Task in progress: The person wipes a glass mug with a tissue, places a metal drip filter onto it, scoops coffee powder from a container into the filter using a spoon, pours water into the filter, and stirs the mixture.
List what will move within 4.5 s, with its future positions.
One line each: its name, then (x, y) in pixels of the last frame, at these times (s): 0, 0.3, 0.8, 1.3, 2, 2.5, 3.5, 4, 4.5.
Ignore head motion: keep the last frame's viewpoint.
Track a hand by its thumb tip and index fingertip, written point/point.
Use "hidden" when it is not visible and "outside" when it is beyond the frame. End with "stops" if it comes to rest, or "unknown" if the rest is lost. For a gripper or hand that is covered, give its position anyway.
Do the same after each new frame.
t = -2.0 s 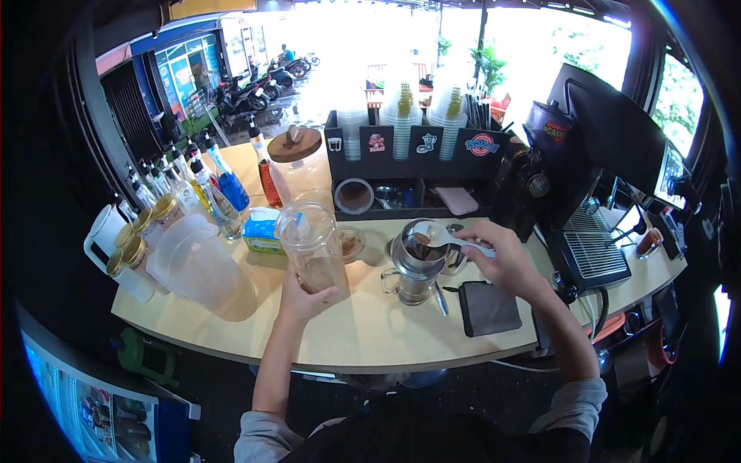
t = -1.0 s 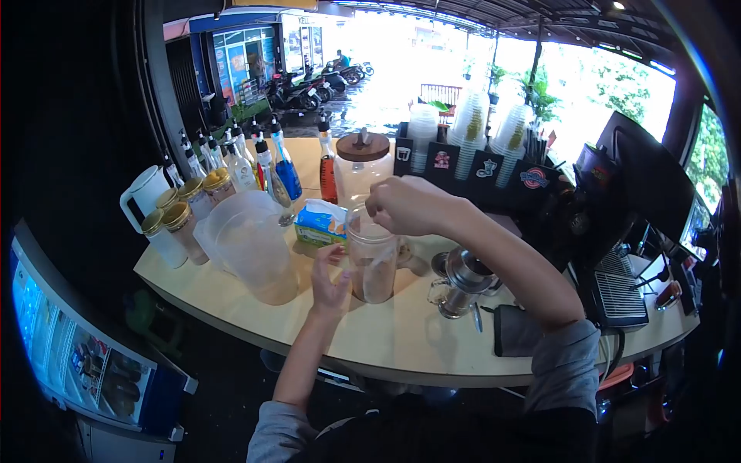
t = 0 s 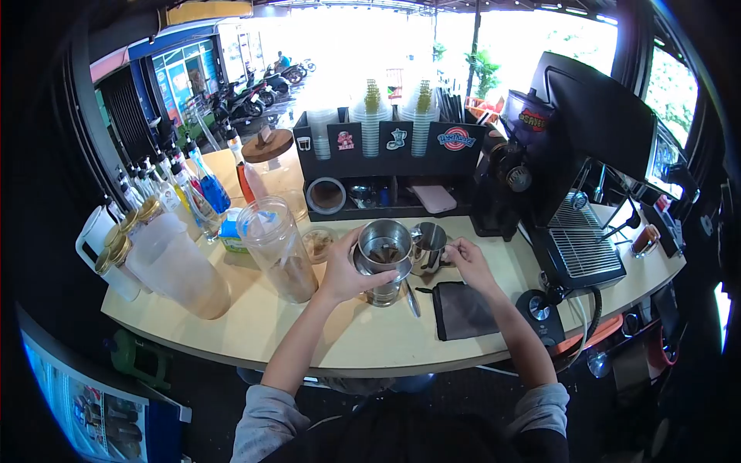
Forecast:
small steel pitcher: (430, 247) (440, 225) (419, 204) (405, 202) (393, 205) (401, 205) (382, 198) (406, 202) (439, 223)
right hand: (447, 248)/(448, 253) (463, 220)/(463, 226) (444, 180)/(451, 179) (411, 187)/(422, 179) (401, 192)/(413, 177) (412, 192)/(421, 181) (393, 186)/(405, 170) (418, 189)/(429, 177) (460, 202)/(467, 206)

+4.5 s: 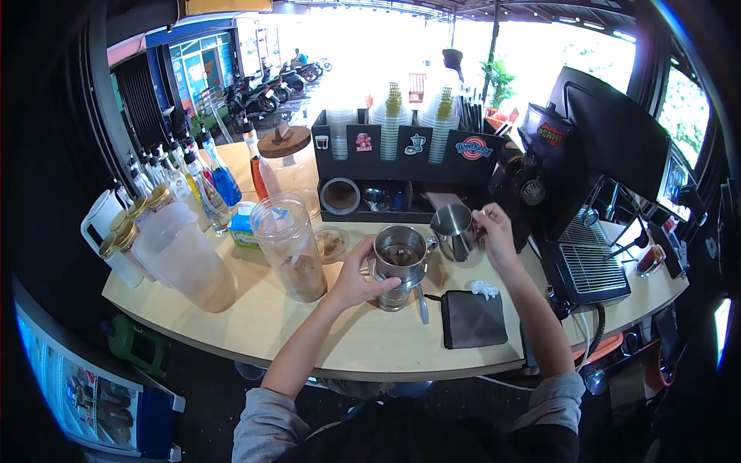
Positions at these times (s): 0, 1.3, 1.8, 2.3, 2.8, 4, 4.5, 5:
small steel pitcher: (455, 231) (438, 235) stops
metal stirring spoon: (423, 307) (423, 307) (477, 242) (437, 242) (431, 239) (414, 239) (401, 238) (409, 233)
left hand: (398, 282)/(391, 238) (397, 283)/(389, 238) (397, 283)/(391, 240) (397, 284)/(390, 238) (398, 285)/(391, 238) (418, 279)/(387, 232) (398, 281)/(388, 229) (396, 282)/(388, 228)
right hand: (475, 211)/(482, 216) (426, 302)/(418, 296) (487, 243)/(481, 238) (430, 243)/(426, 237) (430, 246)/(425, 240) (415, 246)/(418, 239) (402, 253)/(405, 243) (410, 252)/(410, 244)

